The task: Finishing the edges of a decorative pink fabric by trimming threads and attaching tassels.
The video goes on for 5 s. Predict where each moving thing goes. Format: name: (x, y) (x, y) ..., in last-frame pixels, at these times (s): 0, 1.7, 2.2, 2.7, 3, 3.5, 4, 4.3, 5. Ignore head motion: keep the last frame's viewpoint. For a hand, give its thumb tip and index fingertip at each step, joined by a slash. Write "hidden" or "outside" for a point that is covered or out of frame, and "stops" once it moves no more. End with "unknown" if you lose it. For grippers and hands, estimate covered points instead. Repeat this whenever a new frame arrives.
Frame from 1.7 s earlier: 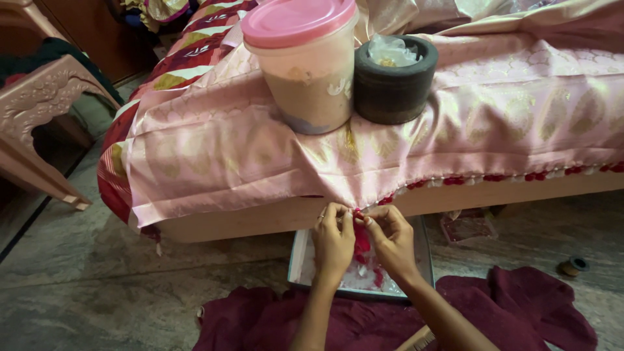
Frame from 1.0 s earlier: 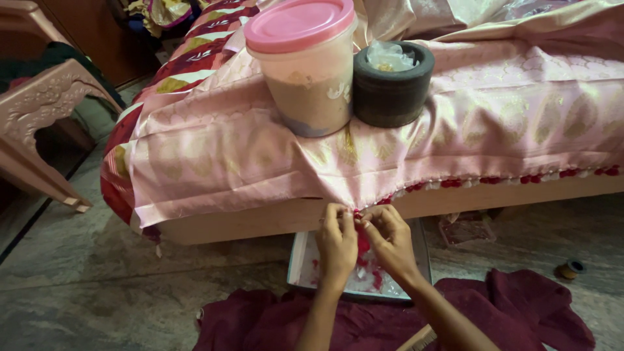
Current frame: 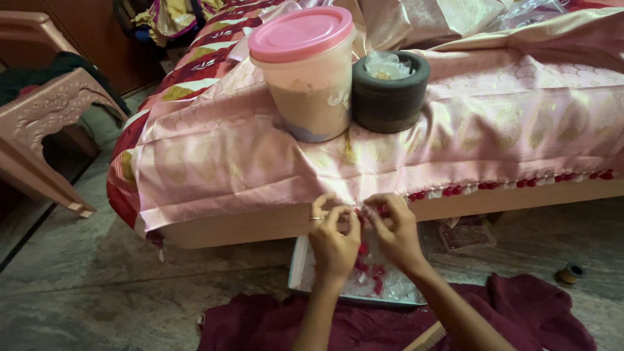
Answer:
large black-handled scissors: hidden hidden hidden hidden (430, 290) (421, 277) (421, 280) (424, 277) (443, 243)
red silk thread bundle with needle: (363, 244) (358, 240) (352, 223) (354, 232) (355, 248) (358, 246) (353, 242) (353, 231) (357, 243)
left hand: (353, 213)/(350, 213) (343, 211)/(353, 214) (361, 214)/(344, 219) (341, 224)/(343, 222) (343, 227)/(347, 227) (345, 227)/(348, 229) (345, 226)/(344, 225) (350, 217)/(350, 213) (355, 223)/(362, 225)
right hand: (368, 212)/(365, 207) (371, 220)/(369, 219) unknown

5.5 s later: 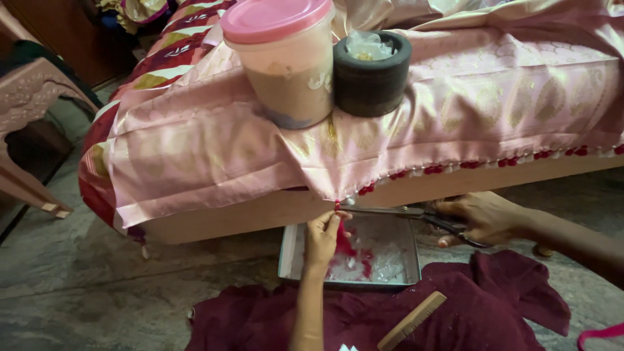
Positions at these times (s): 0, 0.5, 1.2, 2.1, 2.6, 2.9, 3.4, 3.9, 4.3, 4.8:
large black-handled scissors: (414, 214) (406, 214) (408, 216) (409, 217) (408, 217) (410, 230) hidden hidden hidden hidden
red silk thread bundle with needle: (343, 240) (342, 243) (343, 241) (343, 240) (343, 241) (339, 241) (334, 234) (347, 258) (456, 318) hidden
left hand: (338, 212)/(348, 214) (339, 217)/(349, 219) (338, 217)/(348, 219) (338, 217)/(348, 219) (336, 216)/(343, 217) (332, 219)/(339, 221) (329, 220)/(342, 222) (327, 232)/(335, 231) (311, 229)/(305, 226) (327, 212)/(327, 212)
right hand: (442, 249)/(447, 223) (430, 245)/(437, 222) (431, 248)/(443, 227) (429, 250)/(437, 230) (432, 246)/(436, 231) (436, 262)/(443, 251) (427, 344)/(425, 324) (367, 293)/(367, 294) (495, 345)/(495, 341) (395, 293)/(400, 282)

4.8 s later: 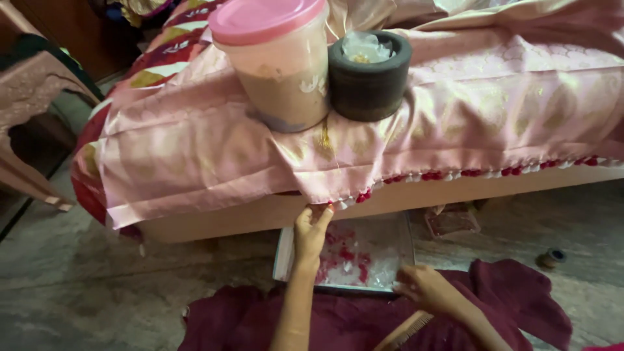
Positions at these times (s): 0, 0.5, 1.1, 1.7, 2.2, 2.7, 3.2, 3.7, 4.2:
left hand: (330, 208)/(329, 207) (332, 207)/(334, 207) (330, 202)/(329, 193) (318, 199)/(329, 196) (319, 197)/(330, 197) (352, 204)/(353, 205) (326, 207)/(338, 183) (321, 203)/(357, 194) (357, 207)/(355, 202)
right hand: (396, 289)/(400, 278) (351, 209)/(345, 206) (362, 203)/(358, 202) (426, 179)/(424, 180) (415, 210)/(410, 202) (382, 204)/(375, 197) (455, 168)/(440, 172) (486, 176)/(482, 178) (384, 207)/(376, 203)

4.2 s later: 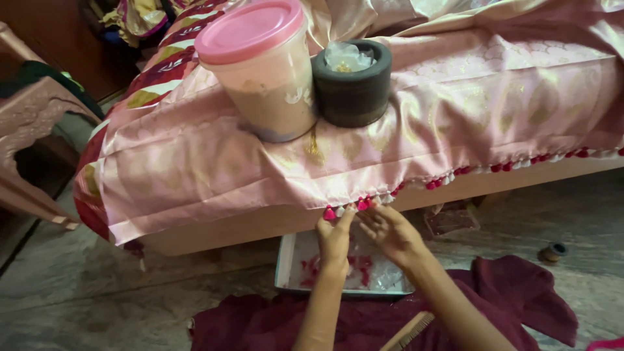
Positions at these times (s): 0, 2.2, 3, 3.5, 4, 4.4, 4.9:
left hand: (351, 208)/(349, 203) (323, 194)/(322, 190) (327, 203)/(325, 194) (328, 204)/(328, 197) stops
right hand: (377, 206)/(370, 204) outside/(475, 339) (442, 246)/(438, 222) (439, 237)/(434, 212) (441, 242)/(437, 216) (447, 241)/(446, 213) (440, 238)/(430, 212)

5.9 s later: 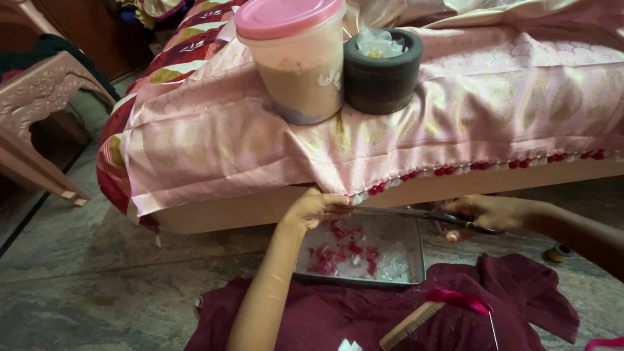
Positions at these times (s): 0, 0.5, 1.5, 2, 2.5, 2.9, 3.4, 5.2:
large black-handled scissors: (427, 214) (429, 217) (431, 220) (439, 231) (433, 221) (431, 218) (440, 226) hidden
right hand: (450, 240)/(451, 235) (453, 244)/(452, 238) (454, 246)/(451, 235) (466, 256)/(464, 231) (459, 247)/(456, 221) (450, 245)/(449, 231) (460, 253)/(460, 226) outside

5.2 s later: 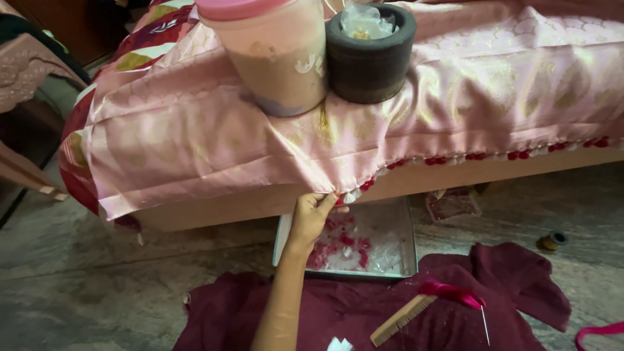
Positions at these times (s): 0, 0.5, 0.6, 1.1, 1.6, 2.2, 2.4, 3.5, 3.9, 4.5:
left hand: (336, 193)/(344, 197) (338, 201)/(344, 200) (338, 202)/(346, 201) (343, 215)/(339, 208) (379, 199)/(373, 198) (345, 202)/(343, 201) (348, 197)/(344, 199) (355, 196)/(362, 195) (348, 177)/(357, 180) (344, 178)/(353, 179)
right hand: outside (351, 198)/(346, 195) (348, 193)/(338, 197) (346, 194)/(339, 201) (363, 201)/(356, 196) (359, 208)/(360, 205) (363, 208)/(360, 204) unknown

